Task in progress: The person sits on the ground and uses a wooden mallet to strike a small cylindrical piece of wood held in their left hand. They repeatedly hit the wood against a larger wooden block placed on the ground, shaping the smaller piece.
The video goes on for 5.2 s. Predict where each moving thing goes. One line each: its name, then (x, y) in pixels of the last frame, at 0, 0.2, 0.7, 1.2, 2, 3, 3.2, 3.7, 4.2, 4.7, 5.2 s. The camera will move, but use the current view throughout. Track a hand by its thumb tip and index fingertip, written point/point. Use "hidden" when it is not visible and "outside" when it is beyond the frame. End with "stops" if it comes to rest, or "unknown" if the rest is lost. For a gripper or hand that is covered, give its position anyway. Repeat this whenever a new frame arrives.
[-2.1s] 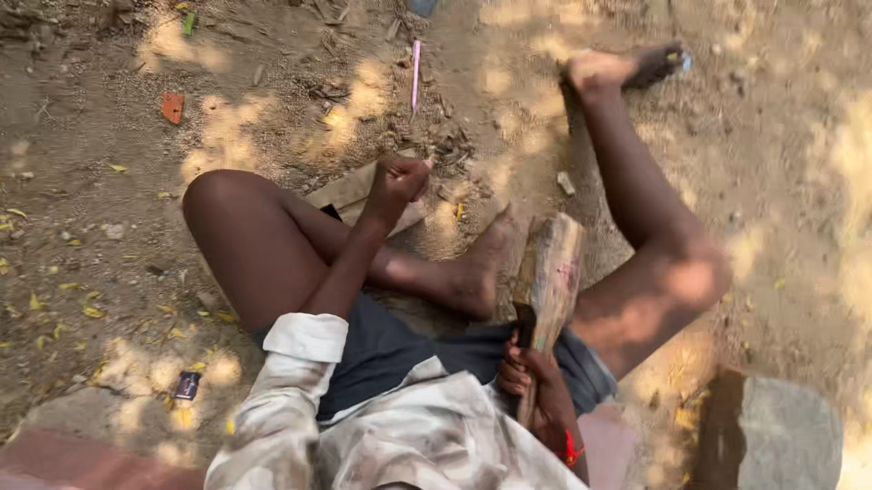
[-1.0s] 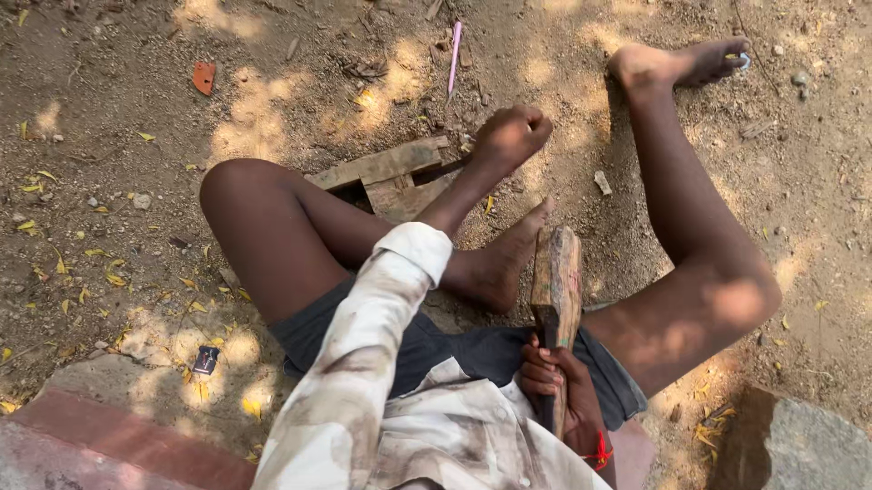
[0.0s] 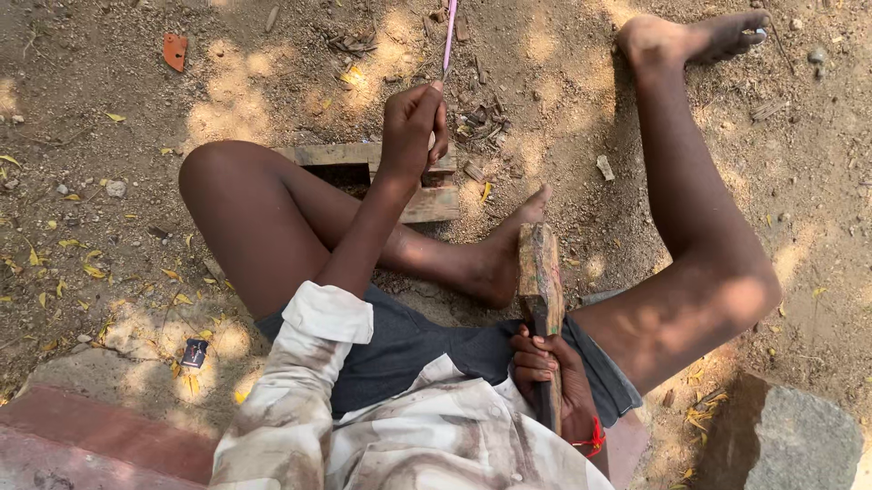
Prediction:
wooden mallet: (542, 297) (541, 292) (546, 307) (545, 300) (548, 295) (601, 218) (649, 217) (654, 224) (602, 235) (639, 279) (610, 249)
chisel with round wooden handle: (428, 139) (473, 196) (546, 214) (526, 145) (559, 133) (551, 165) (546, 170) (540, 172) (518, 153) (447, 128) (517, 162)
left hand: (436, 88)/(439, 128) (535, 186)/(522, 207) (601, 209)/(577, 228) (572, 153)/(551, 156) (577, 143)/(568, 144) (554, 198)/(549, 185) (548, 195)/(540, 184) (550, 191)/(540, 183) (521, 171)/(513, 162) (481, 111)/(463, 126) (555, 171)/(529, 173)
right hand: (539, 338)/(531, 331) (542, 334)/(534, 328) (542, 335)/(534, 330) (542, 338)/(533, 331) (540, 334)/(533, 327) (555, 283)/(560, 276) (601, 282)/(599, 272) (612, 289)/(615, 280) (562, 313)/(562, 302) (579, 326)/(584, 319) (568, 306)/(565, 303)

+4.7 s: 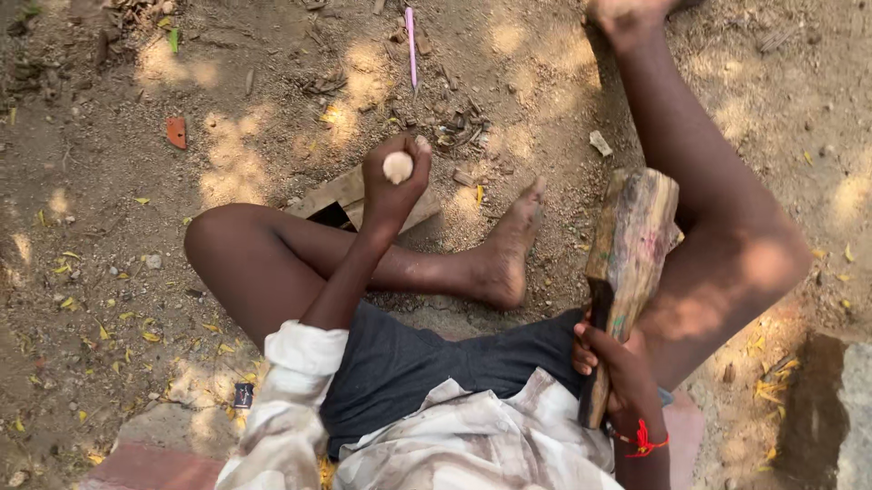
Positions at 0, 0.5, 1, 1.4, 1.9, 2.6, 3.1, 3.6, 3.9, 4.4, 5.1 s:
wooden mallet: (629, 265) (593, 241) (597, 256) (594, 261) stops
chisel with round wooden handle: (398, 169) (474, 181) (359, 166) (392, 169) (409, 169) (411, 166) (415, 167) (432, 168) (447, 165) (441, 163) (446, 169)
left hand: (425, 144)/(411, 163) (513, 180)/(490, 187) (361, 121)/(358, 149) (419, 138)/(409, 160) (446, 172)/(441, 149) (450, 177)/(445, 155) (455, 157)/(451, 157) (470, 158)/(449, 168) (482, 162)/(464, 164) (479, 159)/(461, 139) (484, 161)/(469, 161)
right hand: (578, 326)/(583, 317) (563, 307)/(561, 304) (574, 295)/(575, 302) (578, 293)/(583, 300) (585, 298)/(589, 304) stops

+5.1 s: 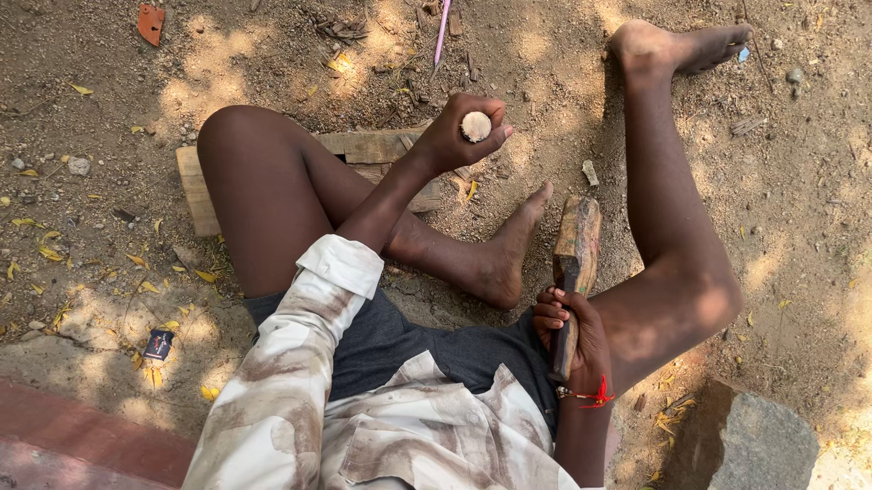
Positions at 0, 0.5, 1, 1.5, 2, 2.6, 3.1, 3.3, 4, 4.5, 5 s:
wooden mallet: (575, 264) (575, 265) (581, 263) (580, 261) (578, 259) (596, 237) (564, 183) (535, 189) (563, 259) (554, 252) (564, 247)
chisel with round wooden handle: (471, 129) (481, 132) (462, 127) (442, 115) (461, 116) (474, 131) (474, 142) (460, 138) (399, 156) (416, 144) (480, 131)
left hand: (512, 134)/(497, 128) (518, 136)/(505, 129) (504, 130)/(489, 127) (486, 113)/(450, 121) (497, 123)/(488, 103) (509, 138)/(483, 138) (504, 152)/(494, 141) (490, 145)/(477, 129) (423, 154)/(433, 112) (439, 148)/(453, 111) (516, 152)/(508, 147)
right hand: (562, 292)/(558, 293) (561, 292)/(559, 294) (564, 291)/(562, 293) (564, 288)/(565, 296) (563, 287)/(561, 288) (554, 296)/(561, 293) (514, 287)/(534, 271) (494, 288)/(514, 275) (516, 302)/(525, 303) stops

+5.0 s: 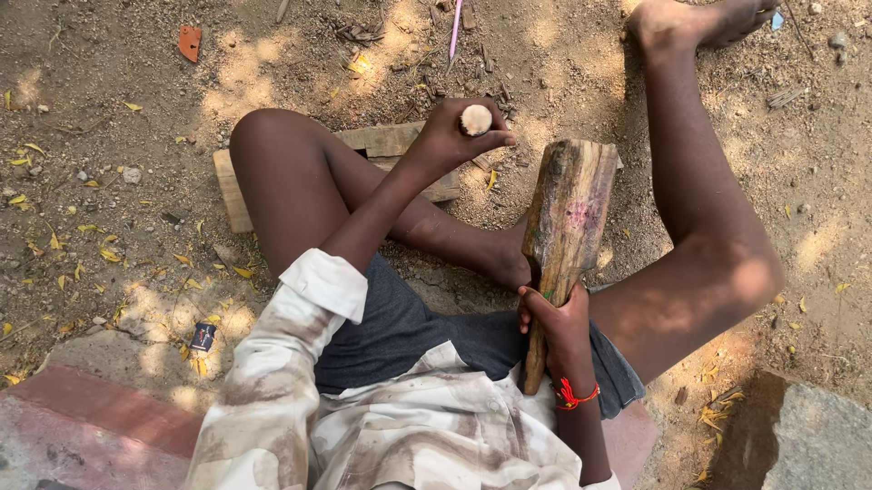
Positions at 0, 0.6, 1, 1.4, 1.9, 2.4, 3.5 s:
wooden mallet: (565, 235) (551, 186) (645, 158) (565, 204) (564, 182) outside outside
chisel with round wooden handle: (471, 122) (480, 126) (486, 128) (496, 138) (501, 118) (502, 124) (519, 114)
left hand: (510, 141)/(502, 137) (529, 137)/(525, 119) (515, 147)/(509, 136) (513, 157)/(516, 141) (519, 147)/(521, 134) (525, 145)/(520, 133) (528, 145)/(533, 115)
right hand: (520, 290)/(530, 291) (519, 281)/(530, 263) (557, 302)/(586, 274) (526, 279)/(536, 271) (503, 256)/(521, 239) (614, 215)/(644, 206) (740, 230)/(750, 221)

